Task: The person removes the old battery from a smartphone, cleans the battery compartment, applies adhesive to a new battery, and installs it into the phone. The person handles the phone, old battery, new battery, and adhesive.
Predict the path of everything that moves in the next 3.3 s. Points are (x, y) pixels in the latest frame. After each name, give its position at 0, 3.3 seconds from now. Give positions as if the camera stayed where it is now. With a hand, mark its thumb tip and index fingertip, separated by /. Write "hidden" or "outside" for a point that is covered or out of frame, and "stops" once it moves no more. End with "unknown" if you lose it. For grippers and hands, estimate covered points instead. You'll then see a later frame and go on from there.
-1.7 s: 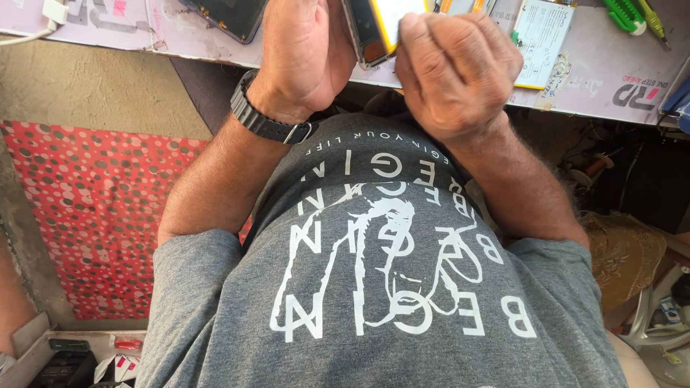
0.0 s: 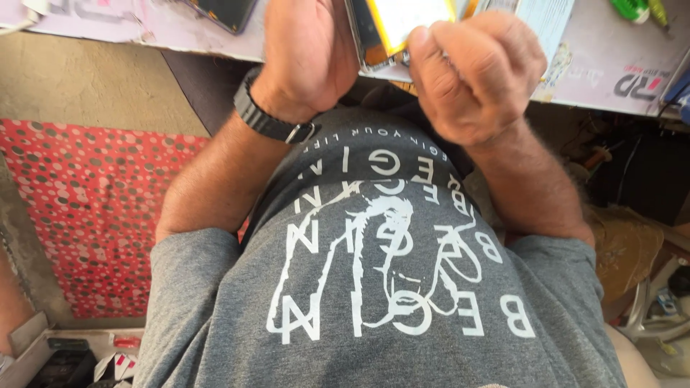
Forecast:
opened smartphone chassis: (372, 45) (393, 46)
yellow-edged battery with printed label: (410, 18) (394, 28)
left hand: outside (406, 17)/(401, 20)
right hand: (412, 35)/(413, 30) (432, 30)/(440, 26)

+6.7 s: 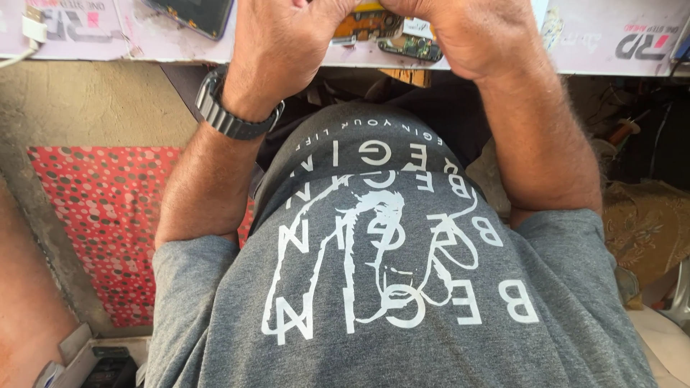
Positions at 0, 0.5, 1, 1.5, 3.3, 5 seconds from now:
opened smartphone chassis: (364, 22) (378, 10) (371, 20) (377, 23) (363, 3) hidden
yellow-edged battery with printed label: (367, 5) outside outside outside outside outside
right hand: outside/(391, 6) outside outside outside outside outside

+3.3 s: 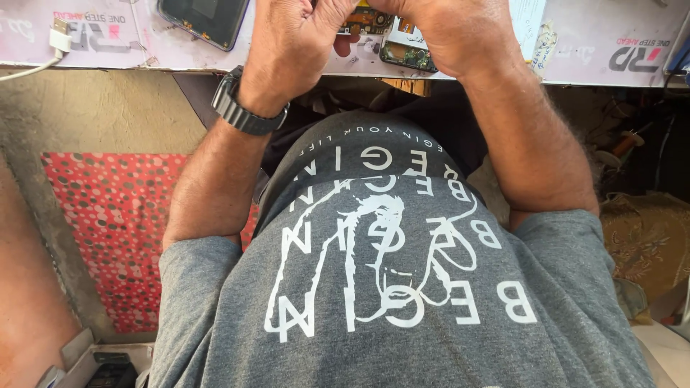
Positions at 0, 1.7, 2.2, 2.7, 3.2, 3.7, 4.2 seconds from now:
opened smartphone chassis: (364, 17) hidden hidden (356, 16) (359, 1) (352, 35) (372, 32)
yellow-edged battery with printed label: (364, 4) (346, 4) (357, 6) (538, 25) (536, 16) (378, 13) (377, 15)
right hand: outside outside outside (557, 5)/outside outside outside outside

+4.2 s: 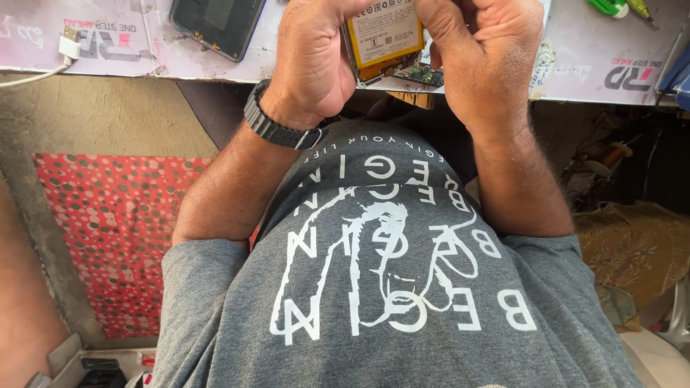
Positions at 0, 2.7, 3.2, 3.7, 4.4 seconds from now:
opened smartphone chassis: (379, 45) hidden (390, 37) (390, 29) outside
yellow-edged battery with printed label: (385, 30) hidden (393, 18) (392, 15) (390, 10)

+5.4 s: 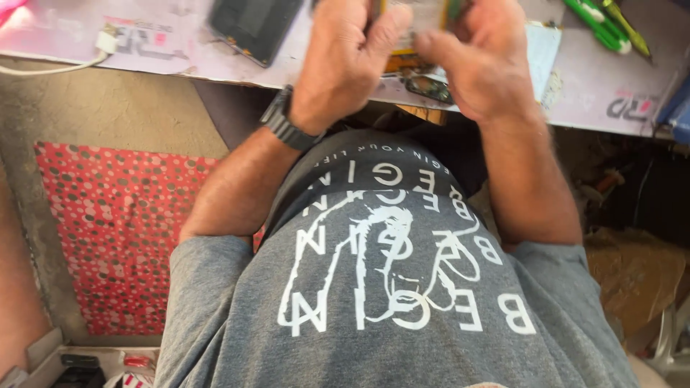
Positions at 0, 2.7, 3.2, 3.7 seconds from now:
white battery with yellow end strip: (542, 59) (542, 59) (577, 41) (641, 7)
left hand: (407, 8)/(388, 27) (419, 70)/(426, 36) (431, 66)/(462, 20) (511, 52)/(500, 43)
right hand: (423, 32)/outside (494, 88)/(526, 84) unknown

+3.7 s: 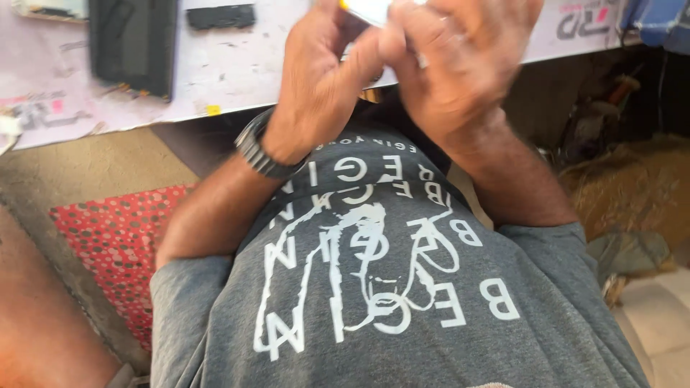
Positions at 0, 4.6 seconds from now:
white battery with yellow end strip: (372, 10) (383, 43)
left hand: (388, 32)/(386, 18) (380, 16)/(374, 30)
right hand: (389, 26)/(410, 10) (463, 4)/outside

